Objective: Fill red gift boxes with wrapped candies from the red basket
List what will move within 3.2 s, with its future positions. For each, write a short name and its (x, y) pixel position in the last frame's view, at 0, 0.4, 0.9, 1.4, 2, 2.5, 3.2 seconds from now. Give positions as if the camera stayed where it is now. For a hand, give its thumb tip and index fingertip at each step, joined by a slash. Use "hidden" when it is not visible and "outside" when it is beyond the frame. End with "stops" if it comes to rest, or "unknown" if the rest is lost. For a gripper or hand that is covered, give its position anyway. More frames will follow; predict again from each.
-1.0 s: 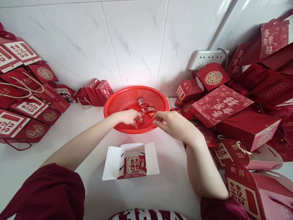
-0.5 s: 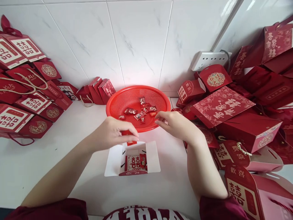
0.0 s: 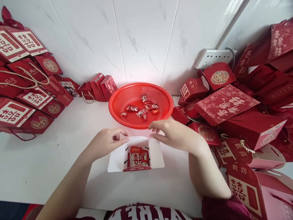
red gift box with rope handle: (137, 155) (142, 148) (147, 148) (143, 145) (140, 144) (138, 147) (137, 149)
left hand: (129, 139)/(127, 138) (127, 152)/(132, 140) (142, 163)/(146, 160) (136, 157)/(141, 159) (134, 161)/(140, 161) (135, 160)/(137, 158) (132, 156)/(136, 139)
right hand: (153, 135)/(151, 133) (145, 130)/(152, 135) (146, 127)/(150, 131) (166, 126)/(162, 124) (154, 132)/(148, 136) (147, 134)/(143, 135) (146, 139)/(145, 139)

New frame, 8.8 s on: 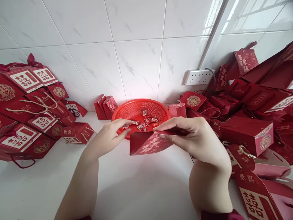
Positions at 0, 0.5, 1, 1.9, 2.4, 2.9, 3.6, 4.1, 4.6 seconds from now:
red floral gift box: (153, 141) (155, 156) (150, 156) (148, 160) (147, 160) (147, 159) (148, 156) (146, 152) (149, 154)
red and white wrapped candy: (145, 112) (145, 112) (145, 112) (145, 112) hidden hidden (151, 127) (150, 141) (146, 150)
left hand: (131, 128)/(136, 123) (145, 148)/(151, 150) (142, 157)/(151, 153) (141, 168)/(149, 150) (144, 170)/(151, 152) (143, 165)/(150, 152) (138, 155)/(148, 145) (139, 152)/(147, 142) (143, 161)/(147, 153)
right hand: (165, 135)/(156, 131) (150, 140)/(151, 146) (156, 142)/(155, 140) (156, 123)/(154, 120) unknown

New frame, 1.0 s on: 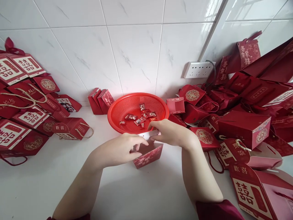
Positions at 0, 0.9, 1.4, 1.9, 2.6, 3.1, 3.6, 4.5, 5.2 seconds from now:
red floral gift box: (147, 152) (145, 156) (144, 156) (144, 155) (145, 152) (143, 148) (147, 150) (143, 152) (142, 149)
red and white wrapped candy: (142, 108) (142, 108) hidden hidden (148, 123) (147, 137) (143, 146) stops
left hand: (139, 152)/(148, 149) (138, 164)/(146, 145) (141, 166)/(148, 148) (140, 161)/(147, 148) (135, 151)/(145, 140) (136, 148)/(144, 138) (140, 157)/(144, 149) (128, 159)/(132, 152) (129, 147)/(131, 155)
right hand: (154, 137)/(152, 136) (153, 117)/(151, 115) unknown

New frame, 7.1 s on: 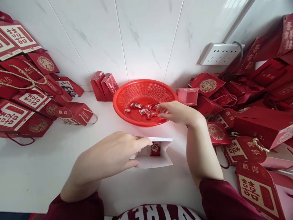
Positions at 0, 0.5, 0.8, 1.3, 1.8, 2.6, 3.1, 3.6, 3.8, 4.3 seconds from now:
red floral gift box: (152, 153) (153, 158) (153, 158) (148, 142) (147, 139) (147, 136) (149, 136) (154, 133) (156, 133) (153, 135)
handful of wrapped candies: (144, 111) (143, 110) (144, 110) (147, 93) (144, 134) (144, 134) (144, 134) (144, 134) (144, 134) hidden
small red wrapped candy: (127, 110) (127, 110) (127, 110) (127, 110) (127, 110) (127, 110) (127, 110) (127, 110) (133, 106) (133, 94)
left hand: (138, 161)/(150, 150) (137, 171)/(155, 156) (137, 169)/(153, 158) (140, 147)/(148, 135) (138, 139)/(143, 129) unknown
right hand: (158, 114)/(156, 114) (146, 112)/(145, 112) (148, 116)/(146, 112) (149, 98)/(146, 97) (162, 115)/(157, 116) (157, 121)/(159, 126) (165, 118)/(163, 126) (171, 115)/(178, 124) (171, 116)/(178, 124) (169, 115)/(174, 125)

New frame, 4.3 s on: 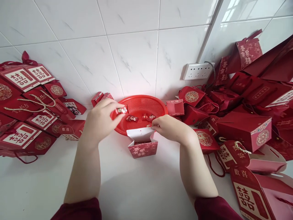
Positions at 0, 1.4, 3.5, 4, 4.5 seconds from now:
small red wrapped candy: (121, 111) (137, 122) hidden hidden hidden
left hand: (124, 113)/(126, 109) (134, 123)/(139, 123) (133, 140)/(149, 134) unknown
right hand: (154, 125)/(159, 134) (143, 123)/(147, 128) unknown

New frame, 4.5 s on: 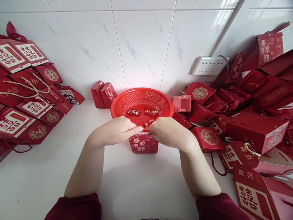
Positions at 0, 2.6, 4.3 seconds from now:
red floral gift box: (144, 142) (133, 143) (86, 94)
left hand: (140, 129)/(126, 136) (136, 137)/(141, 134) (92, 88)/(89, 85)
right hand: (155, 131)/(159, 139) (149, 127)/(146, 132) (195, 98)/(190, 99)

